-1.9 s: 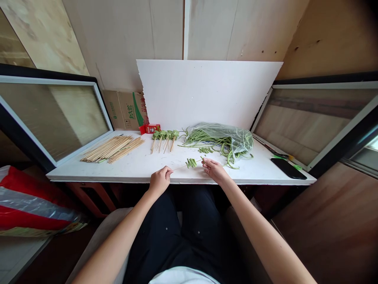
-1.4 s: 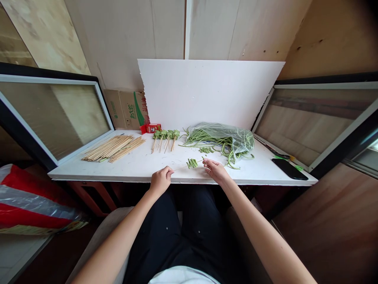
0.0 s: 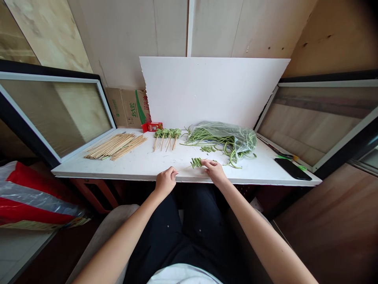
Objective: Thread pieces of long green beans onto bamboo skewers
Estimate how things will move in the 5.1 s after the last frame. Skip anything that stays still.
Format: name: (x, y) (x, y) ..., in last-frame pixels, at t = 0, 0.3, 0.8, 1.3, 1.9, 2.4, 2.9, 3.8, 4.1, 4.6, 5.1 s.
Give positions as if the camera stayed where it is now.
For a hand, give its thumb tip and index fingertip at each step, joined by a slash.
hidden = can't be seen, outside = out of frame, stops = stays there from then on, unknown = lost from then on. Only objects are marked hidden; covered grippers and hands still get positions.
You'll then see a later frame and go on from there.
right hand: (202, 160)/(202, 162) (204, 157)/(202, 159) (215, 161)/(213, 156) (216, 165)/(211, 165) (207, 159)/(206, 159) (207, 160)/(206, 159) (206, 161)/(205, 159) (206, 160)/(205, 159) (205, 161)/(205, 160) (205, 162)/(205, 163) (208, 159)/(206, 159)

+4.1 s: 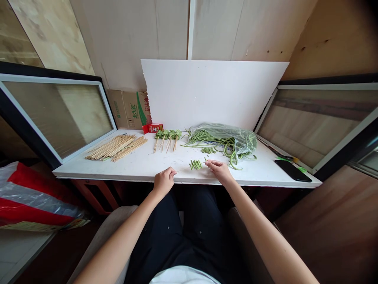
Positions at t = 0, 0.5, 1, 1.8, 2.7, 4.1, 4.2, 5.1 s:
short green bean piece: hidden hidden hidden (213, 164) (207, 161) (204, 163) stops
right hand: (206, 162)/(206, 162) (205, 164)/(206, 164) (209, 160)/(207, 161) (216, 163)/(212, 165) (208, 161)/(205, 161) (206, 162)/(204, 164) stops

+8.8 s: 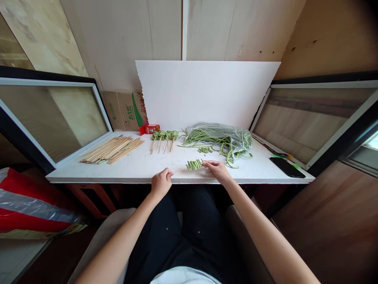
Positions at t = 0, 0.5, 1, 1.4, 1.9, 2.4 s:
right hand: (203, 163)/(202, 163) (203, 164)/(203, 165) (203, 164)/(202, 165) (208, 158)/(205, 159) (210, 165)/(209, 165) (212, 165)/(210, 166)

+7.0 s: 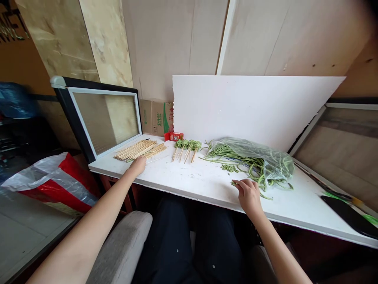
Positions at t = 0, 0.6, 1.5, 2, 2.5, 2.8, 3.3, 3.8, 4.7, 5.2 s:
thin bamboo skewer: hidden (191, 162) (206, 172) (207, 178) (206, 180) (206, 180) (206, 180) (207, 180) (208, 180) (210, 181)
short green bean piece: (235, 183) (234, 180) (234, 179) (229, 178) (225, 181) (224, 181) (225, 180) (226, 181) (226, 180) (231, 180)
right hand: (237, 183)/(233, 181) (233, 181)/(232, 179) (237, 179)/(234, 177) (230, 183)/(229, 179) (226, 184)/(226, 180) (225, 183)/(225, 180) (225, 183)/(226, 180) (225, 183)/(227, 181) (229, 181)/(227, 182) (232, 180)/(231, 182)

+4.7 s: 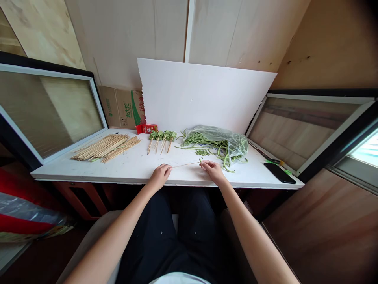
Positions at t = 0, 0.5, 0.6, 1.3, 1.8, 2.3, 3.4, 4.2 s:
short green bean piece: (200, 162) (204, 161) (203, 161) (205, 160) (205, 160) (204, 160) (189, 158) (189, 161)
right hand: (202, 162)/(201, 163) (205, 161)/(204, 163) (205, 161)/(204, 163) (206, 160)/(205, 164) (205, 161)/(204, 165) (205, 161)/(204, 165) (208, 159)/(205, 162) (209, 167)/(207, 167)

